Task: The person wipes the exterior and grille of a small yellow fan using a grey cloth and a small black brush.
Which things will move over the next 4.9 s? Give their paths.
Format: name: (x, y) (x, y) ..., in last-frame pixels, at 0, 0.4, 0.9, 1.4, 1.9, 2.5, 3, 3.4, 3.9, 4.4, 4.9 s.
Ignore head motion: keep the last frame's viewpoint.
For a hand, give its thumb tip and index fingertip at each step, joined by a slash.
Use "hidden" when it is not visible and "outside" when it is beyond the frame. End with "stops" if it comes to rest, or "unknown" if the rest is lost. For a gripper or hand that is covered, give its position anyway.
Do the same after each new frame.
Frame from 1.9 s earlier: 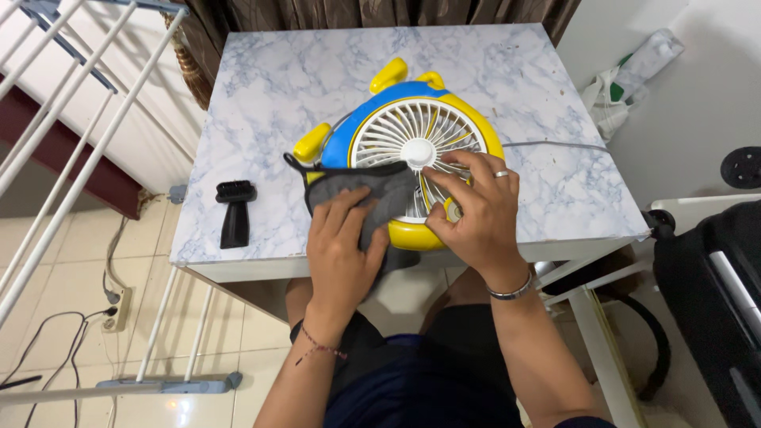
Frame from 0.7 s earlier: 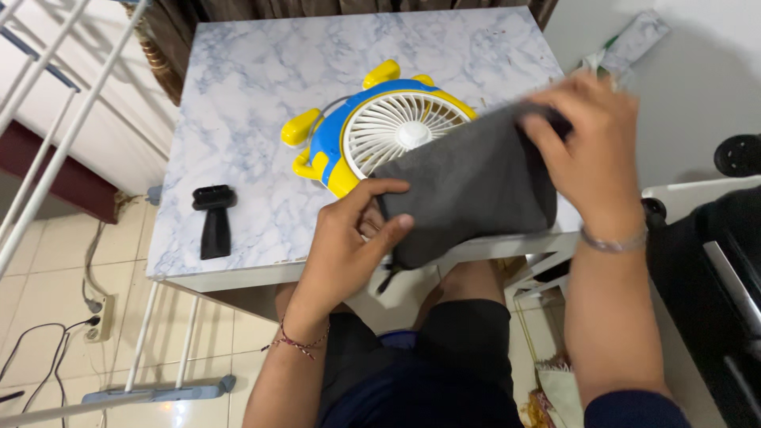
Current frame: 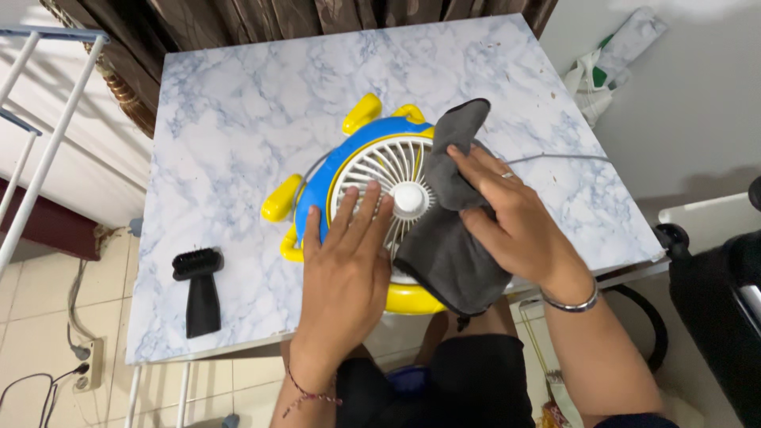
yellow and blue minion fan: (398, 204) (397, 203) (396, 205) (397, 204) (401, 224) (402, 223) (405, 218) (418, 216) (419, 201) (414, 204) (404, 201)
grey cloth: (455, 226) (454, 171) (485, 206) (458, 222) (405, 206) (387, 201) (373, 215) (415, 236) (599, 198) (495, 212) (502, 228)
left hand: (380, 254)/(386, 199) (379, 255)/(385, 200) (376, 259)/(380, 201) (336, 244)/(315, 207) (324, 286)/(299, 249) (328, 288)/(295, 250) (327, 281)/(297, 250) (316, 263)/(293, 232) (313, 226)/(294, 196) (485, 291)/(477, 231) (417, 292)/(435, 246)
right hand: (467, 216)/(454, 151) (440, 141)/(408, 109) (507, 196)/(491, 173) (461, 241)/(452, 202) (375, 198)/(346, 165) (346, 208)/(332, 157) (355, 268)/(322, 224) (428, 312)/(391, 275) (654, 187)/(667, 156) (506, 229)/(495, 192) (517, 223)/(514, 203)

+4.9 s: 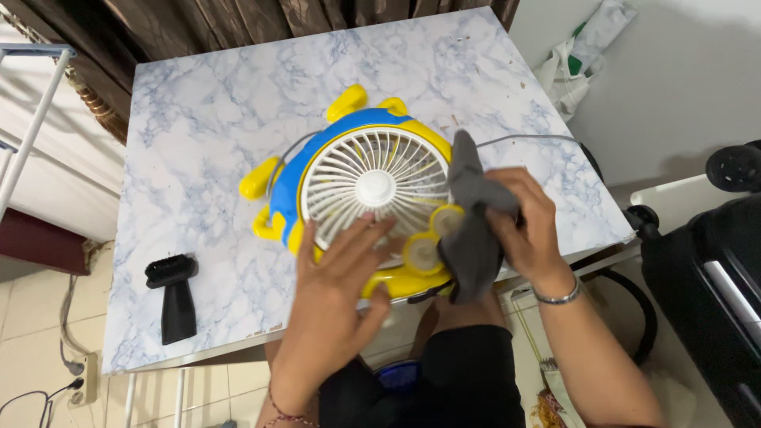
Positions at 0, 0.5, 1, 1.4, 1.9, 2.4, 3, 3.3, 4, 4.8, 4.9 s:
yellow and blue minion fan: (370, 195) (344, 202) (341, 200) (321, 203) (333, 199) (330, 201) (332, 195) (331, 194) (344, 197) (343, 183) (337, 185)
grey cloth: (473, 216) (440, 210) (421, 207) (456, 153) (455, 185) (433, 177) (451, 232) (470, 208) (458, 166) (504, 239) (495, 265)
left hand: (389, 285)/(403, 238) (410, 280)/(400, 243) (396, 286)/(384, 253) (366, 275)/(344, 240) (321, 272)/(322, 256) (383, 266)/(383, 220) (323, 254)/(337, 206) (380, 239)/(348, 185) (380, 254)/(349, 203) (371, 297)/(389, 256) (344, 300)/(364, 256)
right hand: (487, 210)/(484, 190) (436, 181)/(442, 158) (427, 212)/(419, 190) (470, 128)/(470, 117) (442, 147)/(447, 127) (436, 177)/(420, 156) (436, 191)/(429, 189) (494, 157)/(480, 159) (450, 158)/(448, 145) (520, 222)/(523, 195) (503, 248)/(510, 224)

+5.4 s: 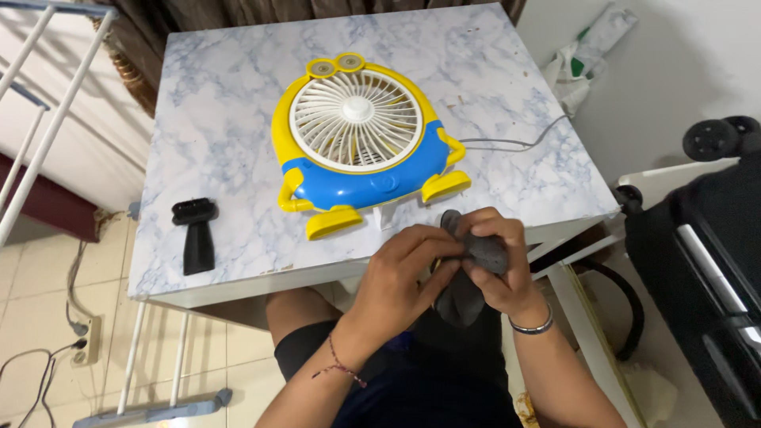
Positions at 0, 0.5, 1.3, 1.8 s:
grey cloth: (467, 267) (546, 253) (533, 166) (518, 156)
left hand: (460, 273)/(458, 247) (489, 258)/(482, 233) (490, 236)/(488, 200) (455, 246)/(456, 220)
right hand: (465, 264)/(476, 235) (553, 202)/(579, 190) (487, 191)/(502, 151) (485, 161)/(492, 137)

